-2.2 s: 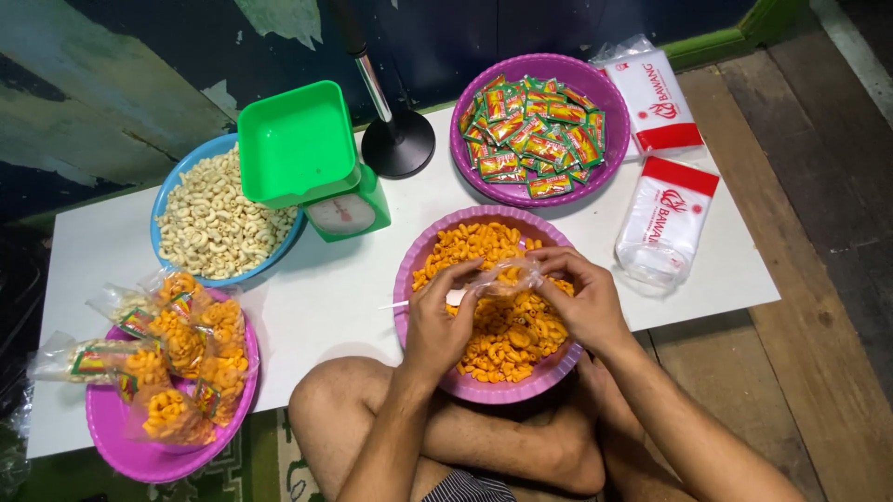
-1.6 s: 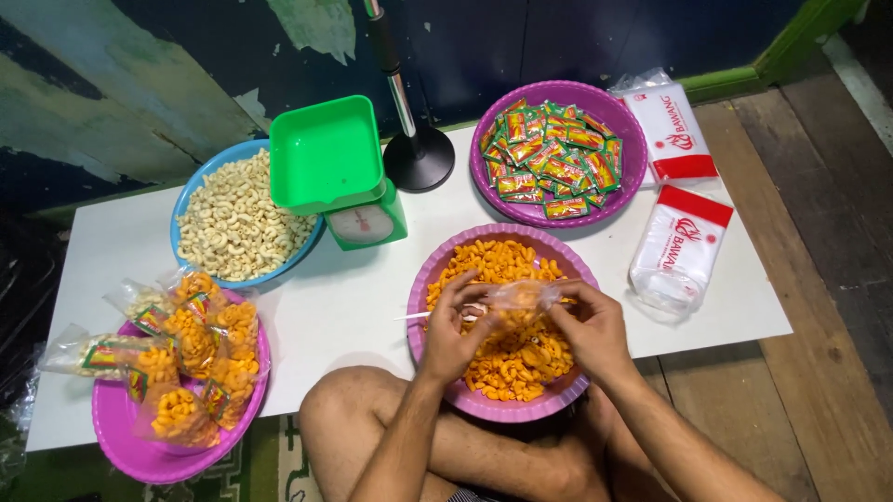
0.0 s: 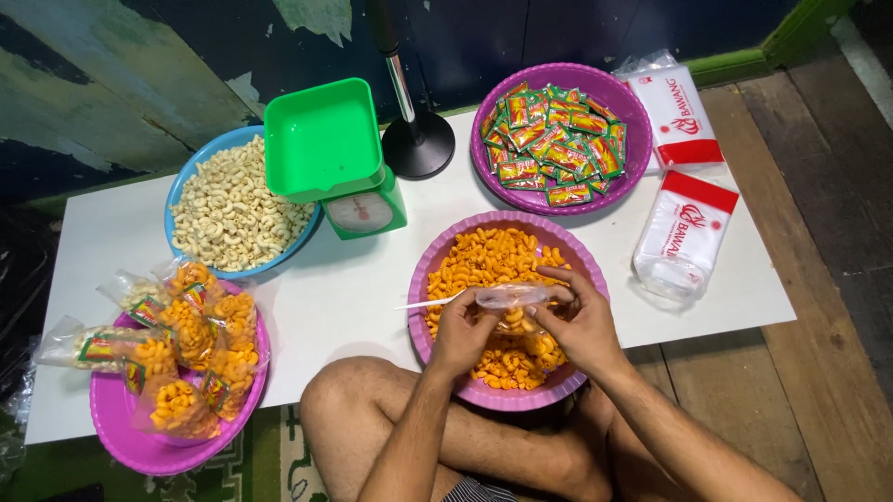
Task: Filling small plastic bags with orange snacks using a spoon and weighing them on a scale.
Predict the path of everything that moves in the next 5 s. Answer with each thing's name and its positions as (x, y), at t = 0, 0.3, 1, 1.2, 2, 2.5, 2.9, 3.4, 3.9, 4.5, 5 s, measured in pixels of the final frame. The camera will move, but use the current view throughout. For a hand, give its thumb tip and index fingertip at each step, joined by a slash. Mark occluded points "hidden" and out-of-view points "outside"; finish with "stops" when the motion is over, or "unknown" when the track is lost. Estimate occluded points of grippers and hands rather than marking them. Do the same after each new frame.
small clear plastic bag of orange snacks: (516, 305) (517, 305) (530, 286) (531, 289) (511, 305) (508, 299) (510, 305) (519, 309) (524, 315) (521, 324) (538, 320)
left hand: (507, 312)/(502, 302) (513, 319)/(507, 302) (500, 302)/(489, 268) (488, 298)/(482, 261) (506, 311)/(498, 293) (520, 322)/(496, 294) (500, 317)/(494, 285) (501, 323)/(504, 293) (508, 309)/(505, 295) (546, 327)/(516, 293) (553, 343)/(534, 306)
right hand: (526, 315)/(537, 270) (525, 316)/(540, 272) (550, 294)/(544, 284) (561, 294)/(547, 286) (535, 310)/(536, 302) (533, 308)/(541, 293) (526, 321)/(518, 300) (513, 328)/(529, 299) (550, 302)/(557, 305) (561, 281)/(517, 295) (573, 278)/(528, 287)

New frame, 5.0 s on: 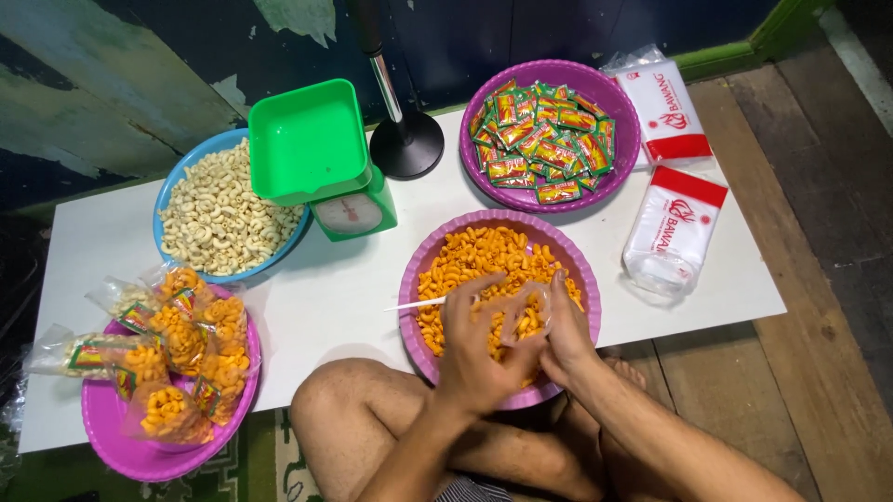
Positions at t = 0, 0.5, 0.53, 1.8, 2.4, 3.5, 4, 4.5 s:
small clear plastic bag of orange snacks: (527, 315) (542, 314) (543, 315) (539, 314) (541, 312) (543, 311) stops
white plastic spoon: (433, 301) (433, 301) (433, 301) (419, 289) (439, 293) (420, 288) (415, 295) (412, 281)
left hand: (541, 338)/(522, 302) (431, 283)/(424, 270) (428, 291)/(419, 276) (409, 299)/(417, 292) (430, 305)/(436, 296) (408, 306)/(406, 299) (422, 295)/(405, 274) (413, 281)/(414, 275)
right hand: (562, 272)/(519, 282) (576, 264)/(547, 286) (576, 265)/(547, 285) (580, 271)/(558, 276) (585, 270)/(549, 278) stops

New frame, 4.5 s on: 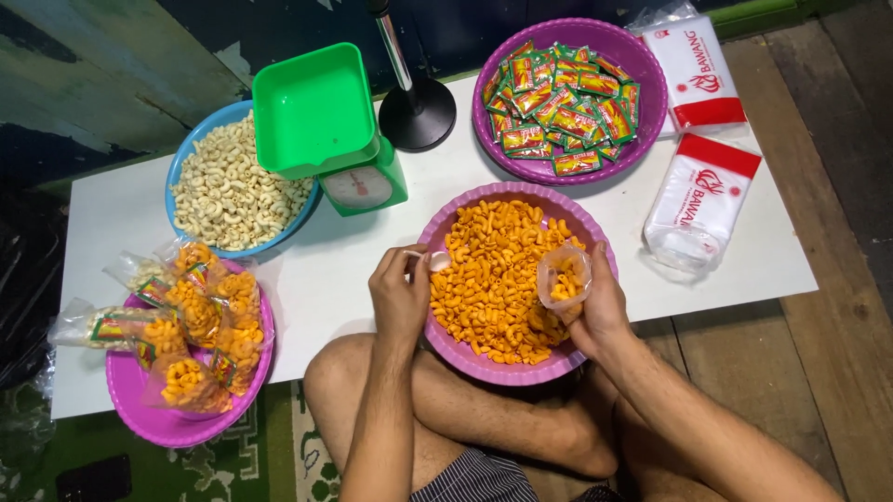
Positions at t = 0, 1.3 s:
white plastic spoon: (424, 257) (517, 263)
left hand: (426, 256)/(426, 250) (520, 261)/(516, 251)

